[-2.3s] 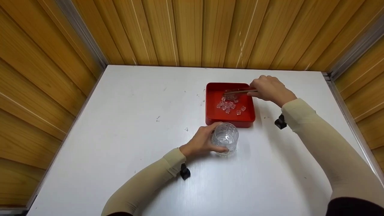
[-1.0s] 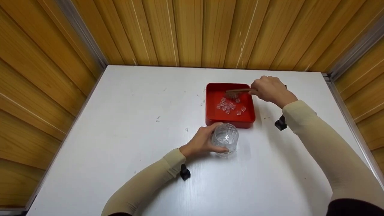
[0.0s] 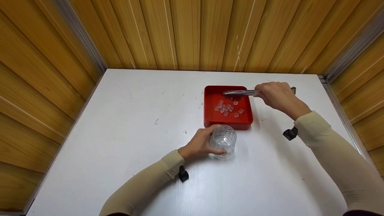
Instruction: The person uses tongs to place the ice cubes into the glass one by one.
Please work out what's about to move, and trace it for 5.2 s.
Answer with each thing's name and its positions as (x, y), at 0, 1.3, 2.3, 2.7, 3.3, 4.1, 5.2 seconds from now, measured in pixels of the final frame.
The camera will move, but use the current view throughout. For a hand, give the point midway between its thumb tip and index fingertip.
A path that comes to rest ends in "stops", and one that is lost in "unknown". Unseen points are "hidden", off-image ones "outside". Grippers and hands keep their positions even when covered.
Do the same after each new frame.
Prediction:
metal tongs: (245, 92) (247, 114) (243, 126) (243, 127) (242, 126) (243, 116) (244, 100)
clear ice cube: (231, 98) (227, 120) (225, 132) (224, 139) hidden hidden hidden
right hand: (259, 98) (261, 119) (257, 130) (257, 131) (255, 129) (256, 121) (256, 106)

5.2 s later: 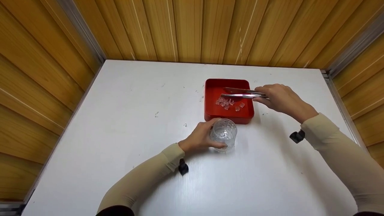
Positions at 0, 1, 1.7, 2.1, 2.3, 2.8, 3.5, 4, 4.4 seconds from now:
right hand: (258, 100) (257, 106) (256, 107) (256, 108) (255, 108) (256, 108) (255, 108) (257, 107) (260, 106)

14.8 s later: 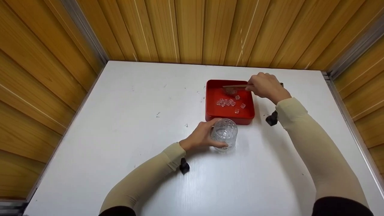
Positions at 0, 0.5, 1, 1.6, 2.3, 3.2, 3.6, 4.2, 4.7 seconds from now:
metal tongs: (239, 86) (243, 87) (247, 89) (249, 99) (248, 118) (245, 122) (245, 122) (244, 121) (246, 117)
clear ice cube: (230, 92) (230, 93) (232, 93) (232, 103) (228, 122) (226, 127) (226, 134) hidden hidden
right hand: (250, 92) (255, 94) (259, 97) (263, 107) (263, 125) (260, 128) (260, 129) (259, 127) (258, 123)

